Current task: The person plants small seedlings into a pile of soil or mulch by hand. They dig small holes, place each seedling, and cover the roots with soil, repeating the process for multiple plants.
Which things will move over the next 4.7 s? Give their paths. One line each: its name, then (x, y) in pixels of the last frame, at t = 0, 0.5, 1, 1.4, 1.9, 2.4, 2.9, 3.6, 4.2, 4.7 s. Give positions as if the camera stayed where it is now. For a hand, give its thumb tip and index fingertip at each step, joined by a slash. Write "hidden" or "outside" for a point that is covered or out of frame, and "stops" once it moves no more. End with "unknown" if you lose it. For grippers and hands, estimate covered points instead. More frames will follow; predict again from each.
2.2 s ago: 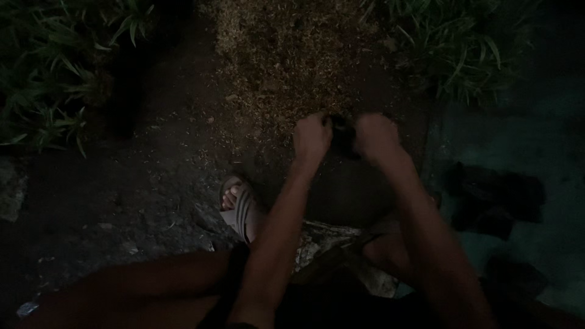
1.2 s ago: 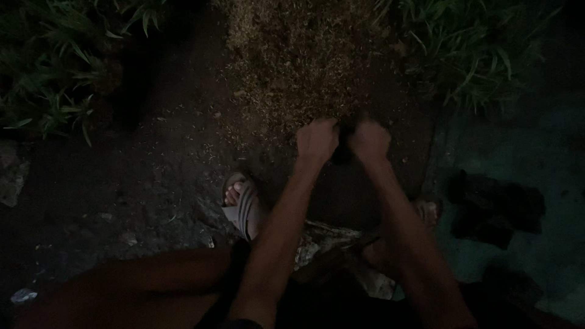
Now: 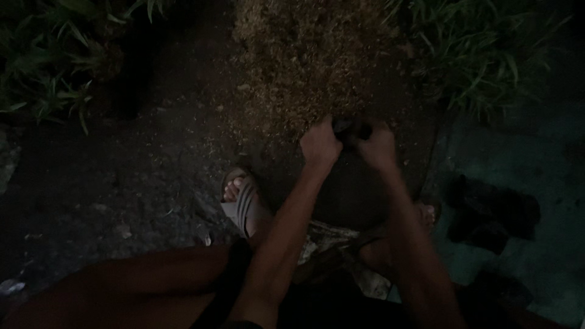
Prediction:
small black plastic planting bag: (351, 132) (357, 128) (312, 56) (215, 71) (244, 91) (278, 98) (271, 107) (269, 99) (272, 92) (272, 95)
left hand: (335, 142)/(328, 125) (345, 124)/(350, 110) (276, 56)/(280, 31) (181, 56)/(177, 42) (221, 100)/(216, 97) (265, 106)/(263, 100) (258, 114)/(260, 102) (255, 107)/(252, 93) (252, 92)/(253, 84) (252, 89)/(246, 81)
right hand: (349, 137)/(358, 121) (358, 132)/(372, 102) (325, 155)/(328, 127) (297, 108)/(286, 95) (269, 82)/(257, 59) (285, 128)/(277, 112) (288, 120)/(286, 116) (289, 120)/(291, 117) (276, 115)/(274, 113) (304, 78)/(305, 42)

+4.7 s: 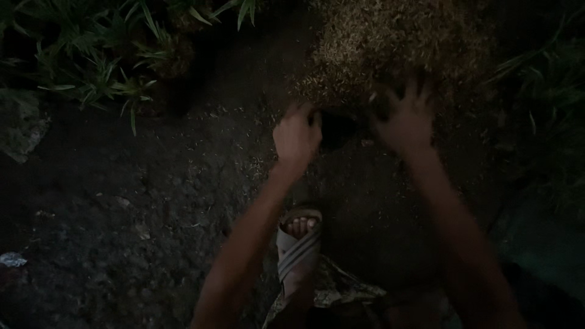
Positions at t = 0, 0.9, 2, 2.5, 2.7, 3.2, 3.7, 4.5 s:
small black plastic planting bag: (336, 129) (336, 129) (342, 120) (344, 121) (345, 123) (342, 126) (343, 114) (341, 126)
left hand: (317, 117)/(311, 106) (324, 115)/(328, 98) (319, 129)/(313, 109) (319, 122)/(322, 104) (319, 123)/(321, 105) (320, 122)/(319, 104) (321, 119)/(320, 106) (323, 136)/(308, 107)
right hand: (374, 116)/(388, 80) (401, 103)/(381, 89) (384, 98)/(417, 66) (404, 103)/(416, 89) (452, 95)/(424, 85) (363, 118)/(369, 102) (346, 136)/(343, 132) (376, 117)/(379, 111)

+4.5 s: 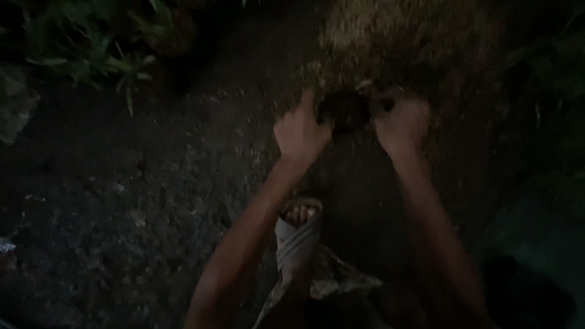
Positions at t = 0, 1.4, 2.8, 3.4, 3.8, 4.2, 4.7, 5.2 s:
spider plant seedling with striped leaves: hidden hidden hidden hidden (539, 135) outside hidden hidden
left hand: (325, 123)/(310, 92) (330, 118)/(321, 96) (322, 103)/(323, 76) (356, 130)/(351, 102) (356, 144)/(355, 119) (363, 151)/(362, 117) outside outside
right hand: (379, 105)/(382, 99) (380, 131)/(395, 93) (363, 118)/(372, 97) (493, 138)/(494, 160) (510, 134)/(508, 148) (584, 166)/(579, 153) outside outside

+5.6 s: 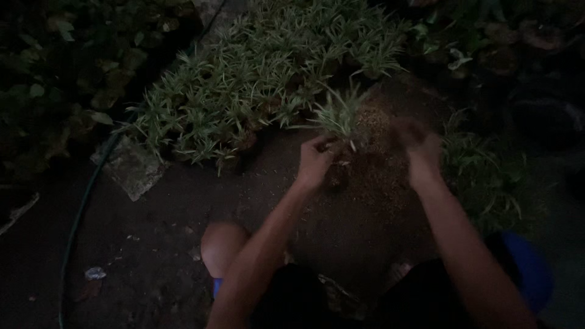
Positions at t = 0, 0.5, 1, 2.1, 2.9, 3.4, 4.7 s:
spider plant seedling with striped leaves: (340, 119) (355, 125) (356, 133) (346, 129) (329, 152) (317, 145) (339, 172)
left hand: (343, 144)/(341, 133) (350, 153)/(346, 139) (348, 168)/(354, 148) (363, 142)/(358, 139) (342, 156)/(335, 154) (325, 152)/(321, 152) (341, 179)/(339, 174)
right hand: (400, 127)/(400, 122) (372, 146)/(369, 134) (365, 160)/(367, 143) (363, 153)/(363, 142) (339, 172)/(341, 162) (341, 185)/(336, 178) (340, 190)/(343, 174)

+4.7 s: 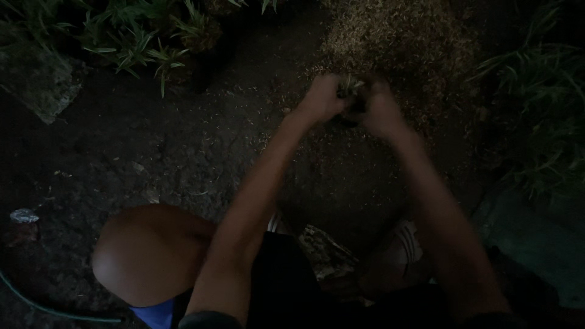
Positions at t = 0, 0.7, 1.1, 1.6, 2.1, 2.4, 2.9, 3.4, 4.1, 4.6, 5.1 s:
spider plant seedling with striped leaves: (349, 88) (344, 92) (345, 91) (349, 89) (347, 87) (344, 84) (349, 91) (348, 94) (350, 98) (349, 109) (356, 113)
left hand: (351, 99)/(349, 91) (335, 102)/(339, 90) (338, 104)/(341, 90) (336, 104)/(348, 83) (335, 95)/(347, 79) (331, 92)/(343, 71) (340, 99)/(354, 82) (339, 106)/(346, 93) (342, 112)/(343, 97) (361, 124)/(356, 107) (365, 125)/(365, 103)
right hand: (347, 115)/(354, 91) (345, 115)/(342, 93) (387, 83)/(396, 42) (393, 110)/(403, 110) (364, 100)/(368, 84) (361, 103)/(366, 86) (348, 116)/(368, 93) (410, 74)/(415, 57) (386, 104)/(397, 104) (354, 94)/(354, 72) (334, 87)/(346, 84)

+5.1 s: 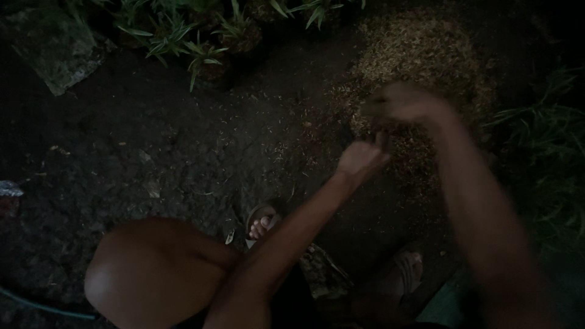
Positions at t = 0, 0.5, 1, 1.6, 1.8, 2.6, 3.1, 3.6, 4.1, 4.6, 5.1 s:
small black plastic planting bag: (364, 130) (364, 130) (364, 130) (364, 130) (364, 130) (367, 137) (368, 145) (364, 138) stops
spider plant seedling with striped leaves: (373, 139) (370, 127) (373, 119) (367, 115) (362, 116) (374, 112) (374, 120) (373, 119) (362, 131) (368, 126) (365, 126)
left hand: (380, 152)/(383, 131) (365, 141)/(365, 138) (368, 114)/(370, 113) (357, 121)/(373, 106) (351, 125)/(362, 109) (369, 115)/(377, 107) (363, 123)/(371, 104) (355, 135)/(354, 116) (346, 140)/(349, 120) (352, 129)/(347, 114) (339, 136)/(336, 119)
right hand: (360, 111)/(369, 111) (374, 96)/(388, 110) (392, 154)/(405, 151) (385, 128)/(395, 113) (386, 123)/(389, 106) (363, 144)/(362, 122) (364, 157)/(368, 141) (365, 139)/(385, 121) (370, 133)/(374, 118) (383, 141)/(391, 130) (381, 146)/(383, 145)

